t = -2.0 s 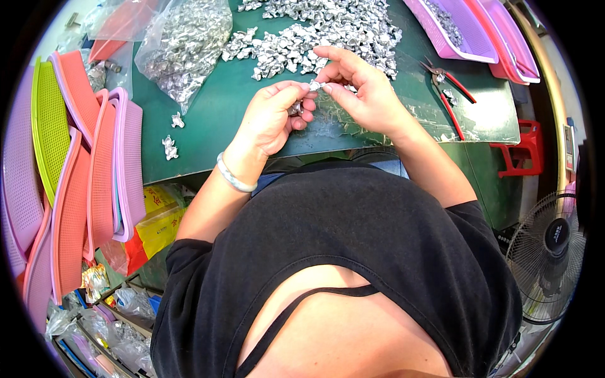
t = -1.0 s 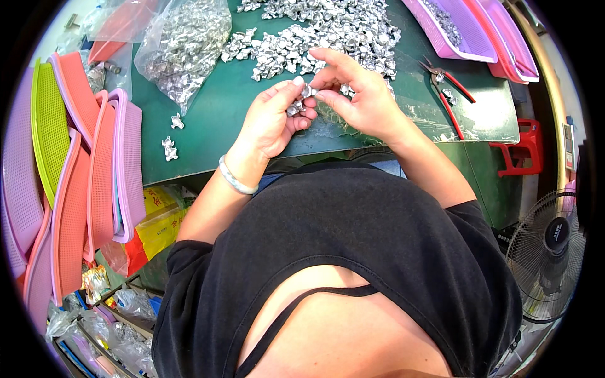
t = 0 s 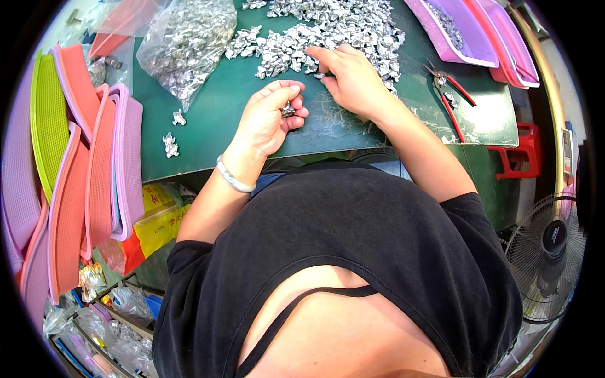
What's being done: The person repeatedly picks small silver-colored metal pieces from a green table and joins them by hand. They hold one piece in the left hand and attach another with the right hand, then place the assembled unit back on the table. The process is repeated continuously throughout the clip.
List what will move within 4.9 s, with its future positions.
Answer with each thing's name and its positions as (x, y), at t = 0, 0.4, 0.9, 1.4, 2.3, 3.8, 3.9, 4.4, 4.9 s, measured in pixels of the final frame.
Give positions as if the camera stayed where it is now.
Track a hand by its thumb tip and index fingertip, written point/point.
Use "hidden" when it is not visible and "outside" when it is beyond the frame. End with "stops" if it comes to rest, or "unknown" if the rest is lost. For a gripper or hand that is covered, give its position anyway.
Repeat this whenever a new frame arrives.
handful of silver metal pieces: (287, 111) (294, 110) (292, 110) hidden hidden (302, 116) (299, 115) (293, 115) (294, 106)
small silver metal piece: hidden hidden hidden hidden hidden (322, 91) (320, 88) (317, 88) (302, 94)
small silver metal piece: hidden hidden hidden hidden hidden hidden (352, 90) (347, 93) (340, 92)
left hand: (295, 87)/(301, 89) (302, 83)/(306, 91) (300, 84)/(308, 89) (306, 89)/(310, 87) (308, 93)/(314, 90) (312, 88)/(317, 99) (308, 88)/(314, 97) (307, 91)/(311, 95) (293, 90)/(298, 84)
right hand: (329, 75)/(311, 51) (318, 89)/(300, 58) (341, 93)/(328, 73) (335, 95)/(324, 71) (332, 94)/(318, 68) (336, 96)/(320, 67) (340, 93)/(329, 62) (355, 93)/(342, 75) (351, 89)/(337, 66)

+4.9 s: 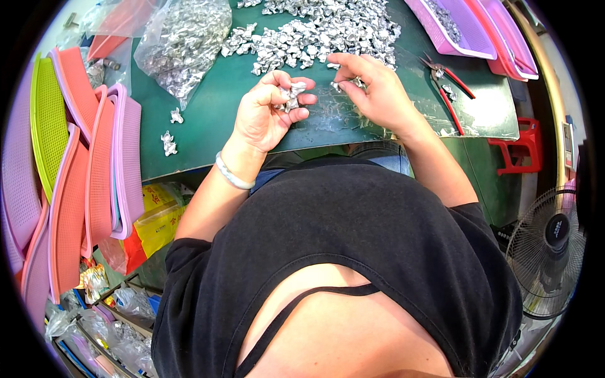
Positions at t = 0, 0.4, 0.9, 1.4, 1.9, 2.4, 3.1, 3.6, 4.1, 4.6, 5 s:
handful of silver metal pieces: (289, 101) (304, 109) (295, 107) (290, 102) (290, 110) (305, 111) hidden hidden hidden hidden hidden
small silver metal piece: (336, 86) (324, 89) (315, 85) (299, 93) hidden hidden hidden hidden hidden hidden hidden
small silver metal piece: hidden hidden hidden (347, 88) (345, 87) (333, 87) (324, 87) (325, 86) (324, 86) hidden hidden
left hand: (288, 85)/(293, 79) (313, 83)/(316, 93) (304, 83)/(307, 92) (286, 83)/(298, 82) (299, 87)/(308, 88) (316, 87)/(321, 93) (318, 88)/(320, 93) (318, 91)/(320, 91) (317, 91)/(319, 90) (323, 96)/(327, 96) (324, 94)/(328, 94)
right hand: (347, 83)/(331, 60) (337, 85)/(321, 56) (358, 88)/(339, 70) (353, 85)/(337, 64) (354, 88)/(336, 66) (341, 92)/(326, 59) (338, 86)/(330, 56) (339, 87)/(330, 53) (341, 86)/(331, 53) (475, 15)/(475, 5) (372, 88)/(374, 65)

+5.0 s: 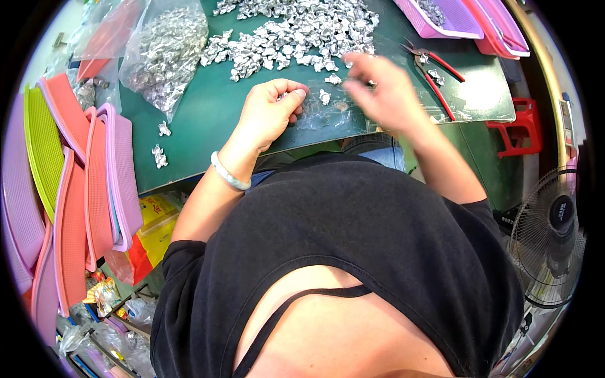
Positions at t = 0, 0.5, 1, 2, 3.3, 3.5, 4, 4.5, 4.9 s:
handful of silver metal pieces: hidden hidden (290, 112) (289, 114) (279, 105) (277, 103) (282, 111) (284, 113) (287, 112)
small silver metal piece: (324, 97) (321, 94) (314, 92) (313, 92) (289, 93) hidden hidden hidden hidden
small silver metal piece: (333, 79) (333, 79) (333, 79) (333, 79) (333, 79) (333, 79) (316, 89) (313, 86) (303, 84)
left hand: (304, 92)/(309, 92) (302, 93)/(307, 96) (300, 88)/(307, 97) (298, 89)/(304, 96) (278, 85)/(289, 88) (269, 80)/(284, 84) (290, 88)/(296, 90) (293, 88)/(300, 91) (295, 86)/(302, 92)
right hand: (352, 81)/(352, 56) (325, 102)/(320, 68) (322, 100)/(319, 57) (324, 97)/(318, 58) (337, 87)/(328, 59) (335, 87)/(327, 58) (330, 83)/(318, 61) (323, 90)/(312, 61) (327, 91)/(317, 56)

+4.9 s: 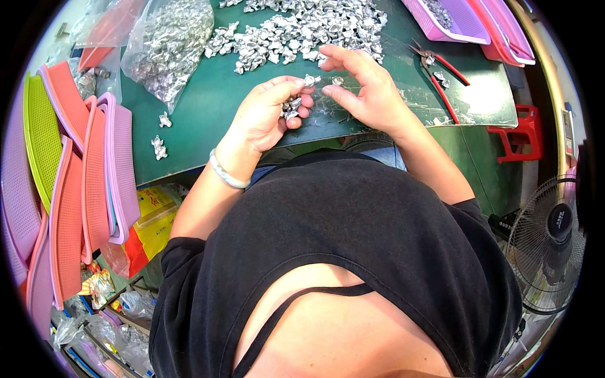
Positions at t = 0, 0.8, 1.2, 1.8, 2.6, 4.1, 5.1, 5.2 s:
small silver metal piece: (337, 81) (333, 82) (322, 83) (312, 80) hidden hidden hidden hidden
small silver metal piece: hidden hidden hidden hidden (334, 81) (307, 85) hidden hidden
small silver metal piece: hidden hidden hidden hidden hidden (327, 76) (312, 81) (315, 84)
left hand: (300, 82)/(307, 89) (290, 81)/(294, 84) (304, 80)/(310, 84) (300, 81)/(306, 89) (290, 80)/(297, 83) (295, 83)/(298, 87) (303, 82)/(307, 83) (304, 83)/(308, 86)
right hand: (332, 88)/(324, 53) (337, 87)/(330, 53) (326, 89)/(322, 45) (339, 79)/(331, 50) (339, 86)/(325, 54) (334, 79)/(318, 57) (322, 72)/(316, 48) (322, 73)/(315, 53)

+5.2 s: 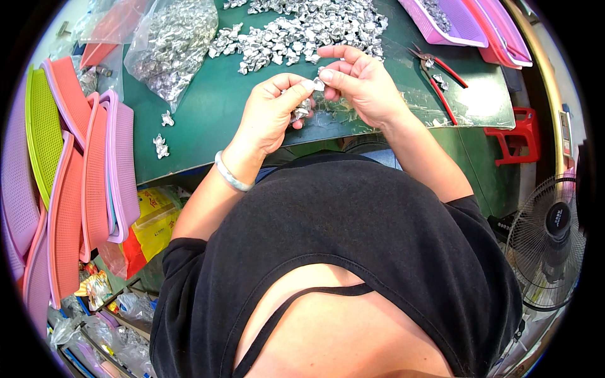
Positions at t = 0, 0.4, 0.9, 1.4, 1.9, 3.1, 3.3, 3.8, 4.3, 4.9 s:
handful of silver metal pieces: (301, 111) (293, 108) (285, 108) (283, 110) (289, 118) (285, 136) (283, 136) (242, 123) outside hidden
small silver metal piece: (318, 85) (311, 80) (303, 79) (301, 81) (308, 93) (303, 112) (302, 110) hidden hidden hidden
left hand: (307, 83)/(311, 86) (299, 81)/(306, 91) (291, 81)/(300, 91) (288, 83)/(297, 91) (295, 89)/(299, 97) (293, 108)/(298, 120) (290, 109)/(297, 120) (238, 92)/(253, 96) unknown
right hand: (326, 74)/(318, 55) (330, 73)/(321, 52) (329, 82)/(316, 62) (317, 85)/(306, 57) (317, 97)/(307, 61) (313, 114)/(308, 80) (311, 110)/(305, 79) (421, 4)/outside (407, 35)/(410, 14) (387, 59)/(385, 39)

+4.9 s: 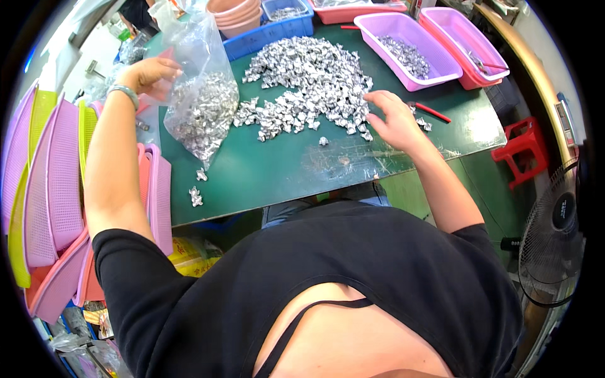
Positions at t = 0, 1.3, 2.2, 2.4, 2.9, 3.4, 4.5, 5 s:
small silver metal piece: hidden (336, 112) (315, 107) (305, 110) (299, 134) (295, 150) hidden hidden
small silver metal piece: hidden hidden hidden hidden hidden (325, 118) (307, 128) (298, 152)
left hand: (180, 71)/(181, 73) (335, 122)/(335, 121) (314, 108)/(320, 118) (303, 110)/(310, 119) (290, 131)/(293, 130) (302, 130)/(312, 133) (299, 131)/(303, 136) (298, 139)/(305, 134)
right hand: (371, 116)/(368, 99) (342, 107)/(332, 93) (347, 119)/(335, 107) (349, 116)/(336, 104) (338, 120)/(327, 98) (333, 120)/(327, 93) (330, 134)/(321, 118) (323, 126)/(319, 114)

